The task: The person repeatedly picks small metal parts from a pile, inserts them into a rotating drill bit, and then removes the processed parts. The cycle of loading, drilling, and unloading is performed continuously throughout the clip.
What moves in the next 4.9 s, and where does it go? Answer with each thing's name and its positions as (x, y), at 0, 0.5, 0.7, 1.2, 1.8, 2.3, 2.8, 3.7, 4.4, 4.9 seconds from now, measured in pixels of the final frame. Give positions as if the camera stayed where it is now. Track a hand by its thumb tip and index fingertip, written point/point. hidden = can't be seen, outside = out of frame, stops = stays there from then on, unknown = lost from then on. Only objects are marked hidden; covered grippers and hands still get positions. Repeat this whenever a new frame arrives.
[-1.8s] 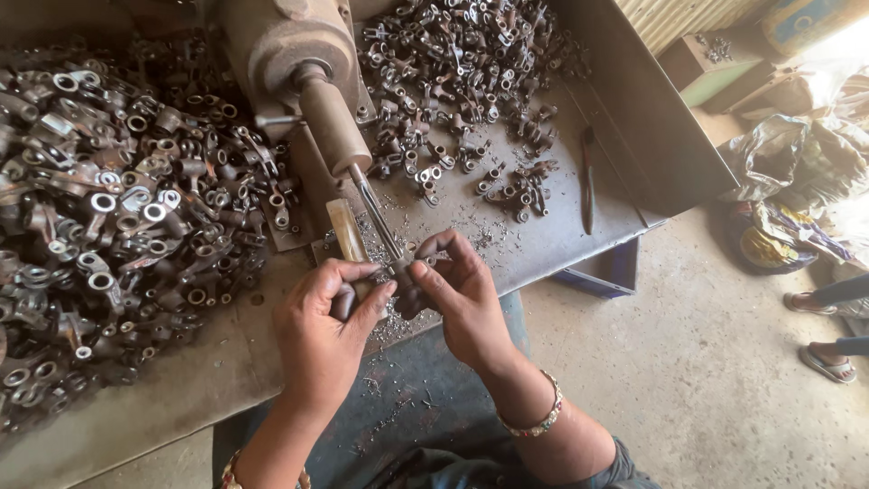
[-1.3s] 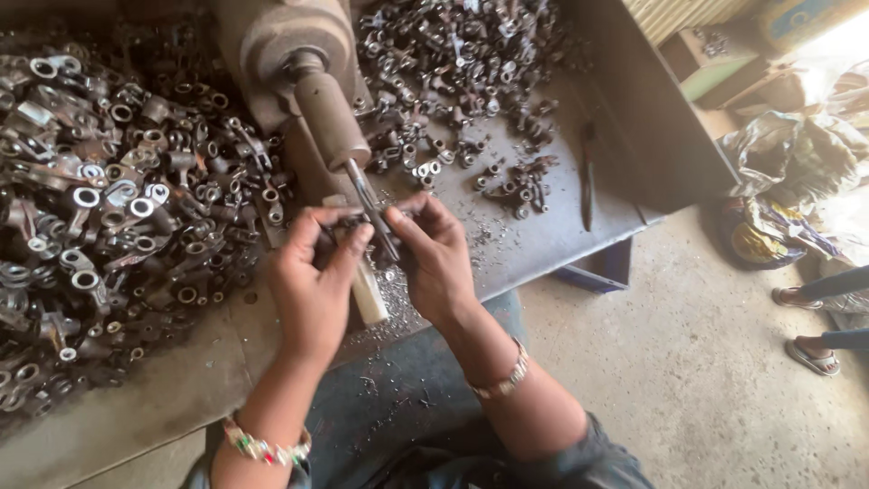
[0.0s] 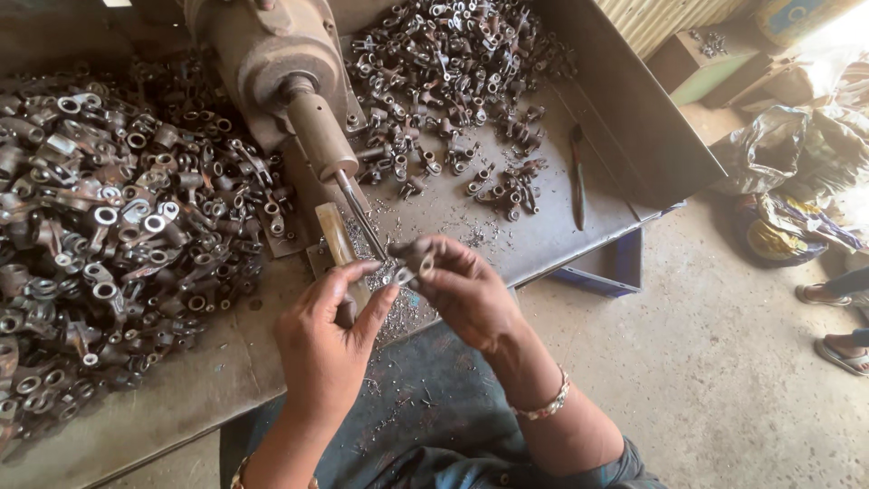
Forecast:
small metal rocker arm: (411, 261) (387, 271) (388, 271) (366, 227) hidden hidden hidden hidden hidden hidden
small metal rocker arm: hidden hidden hidden hidden hidden (422, 157) (438, 179) (400, 268) (402, 245) (391, 245)
left hand: (385, 281)/(368, 263) (379, 280)/(366, 266) (380, 278)/(367, 273) (355, 224)/(347, 219) (248, 234)/(183, 189) (484, 303)/(521, 282) (450, 268)/(475, 237) (392, 280)/(368, 253) (397, 251)/(389, 247) (384, 248)/(376, 247)
right hand: (428, 264)/(420, 242) (408, 265)/(410, 256) (403, 259)/(411, 254) (401, 217)/(409, 216) (418, 166)/(424, 139) (420, 159)/(419, 130) (428, 197)/(440, 168) (427, 261)/(425, 264) (427, 228)/(428, 230) (416, 227)/(421, 227)

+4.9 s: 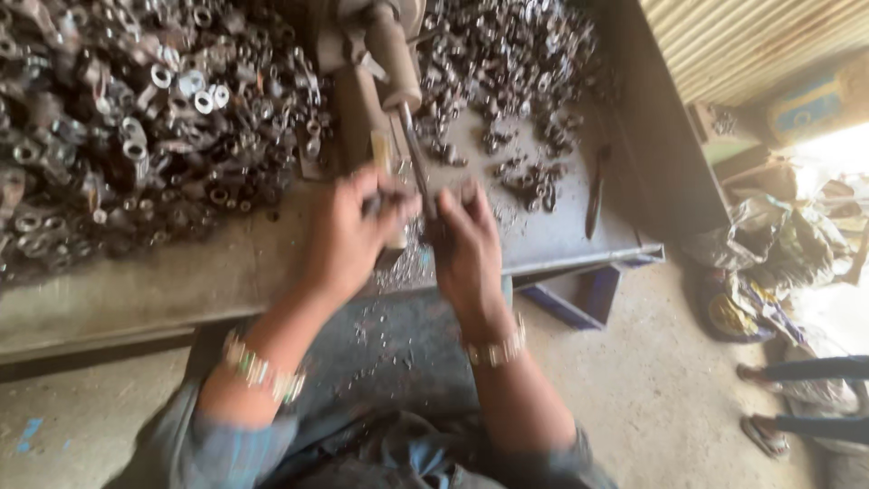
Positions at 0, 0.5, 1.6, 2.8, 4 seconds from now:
small metal rocker arm: hidden (419, 330) hidden (411, 237) (337, 122)
left hand: (415, 206)/(407, 204) (350, 120)/(319, 48) (384, 366)/(397, 330) (404, 253)/(389, 219) (324, 121)/(311, 94)
right hand: (450, 196)/(453, 198) (393, 312)/(384, 303) (422, 339)/(421, 296) (435, 246)/(438, 233) (441, 197)/(444, 176)

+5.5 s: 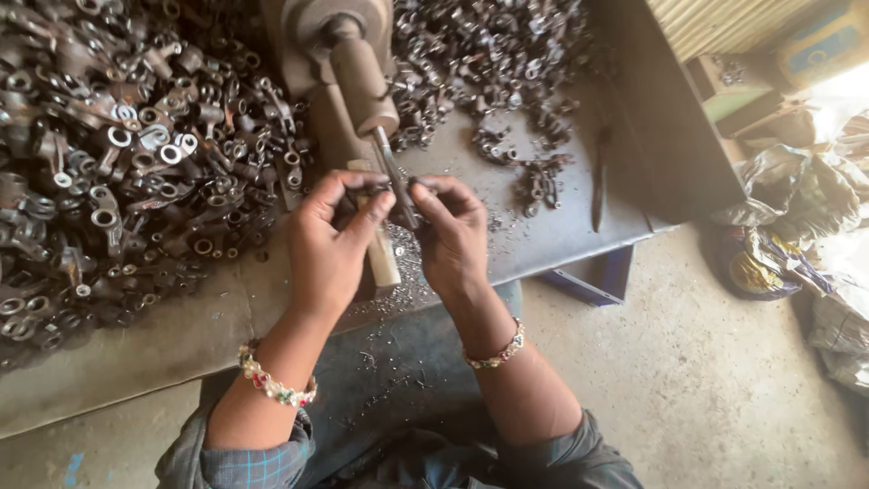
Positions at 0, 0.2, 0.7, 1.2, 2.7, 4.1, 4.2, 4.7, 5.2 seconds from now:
small metal rocker arm: hidden hidden (518, 163) (413, 249) hidden hidden hidden hidden hidden
small metal rocker arm: hidden hidden hidden (496, 148) (472, 180) (391, 192) (391, 192) hidden hidden
small metal rocker arm: hidden hidden hidden hidden hidden hidden hidden (537, 187) (419, 241)
left hand: (386, 203)/(382, 192) (380, 179)/(374, 174) (236, 142)/(173, 84) (409, 263)/(387, 235) (338, 221)/(325, 189) (388, 204)/(380, 193) (389, 203)/(383, 194) (300, 155)/(247, 107) (414, 268)/(394, 227)
right hand: (427, 199)/(425, 193) (427, 182)/(426, 180) (502, 172)/(510, 147) (437, 260)/(437, 230) (467, 188)/(469, 175) (433, 202)/(431, 202) (433, 198)/(434, 203) (508, 199)/(535, 192) (454, 230)/(455, 222)

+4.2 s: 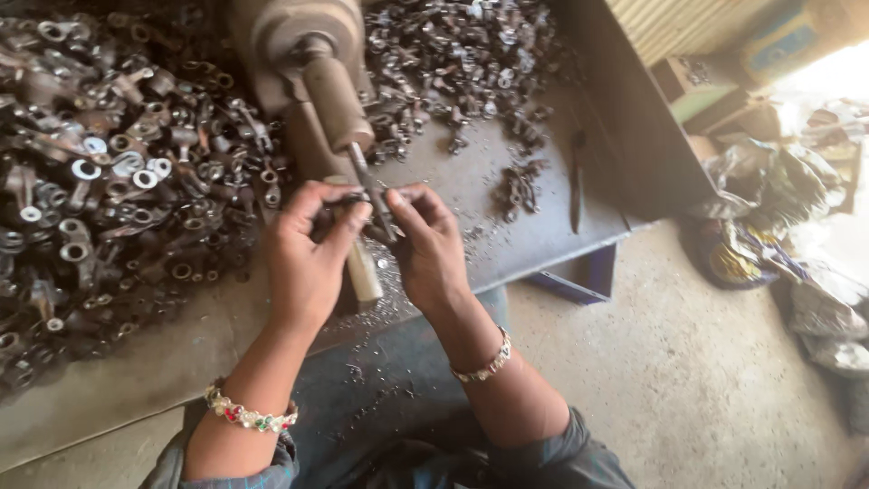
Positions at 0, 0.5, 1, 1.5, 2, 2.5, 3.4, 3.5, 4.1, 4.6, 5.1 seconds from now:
small metal rocker arm: hidden (515, 192) (401, 251) (395, 255) (373, 197) outside hidden hidden hidden hidden hidden
handful of metal rocker arms: (520, 187) (520, 187) (520, 187) (520, 187) (520, 187) (520, 187) (479, 207) (465, 230) (413, 256) (411, 273) (405, 228)
left hand: (368, 214)/(362, 206) (275, 171)/(219, 126) (396, 277)/(374, 238) (390, 259)/(380, 244) (370, 200)/(360, 192) (99, 122)/outside (387, 254)/(378, 229) (388, 258)/(378, 231) (395, 278)/(380, 272) (401, 288)/(388, 263) (418, 235)/(409, 228)
right hand: (412, 207)/(414, 212) (487, 204)/(514, 196) (435, 238)/(435, 230) (414, 231)/(418, 238) (413, 201)/(414, 209) (472, 230)/(468, 215) (492, 190)/(469, 191) (488, 199)/(463, 204) (437, 257)/(420, 237) (429, 263)/(420, 253) (446, 210)/(449, 209)

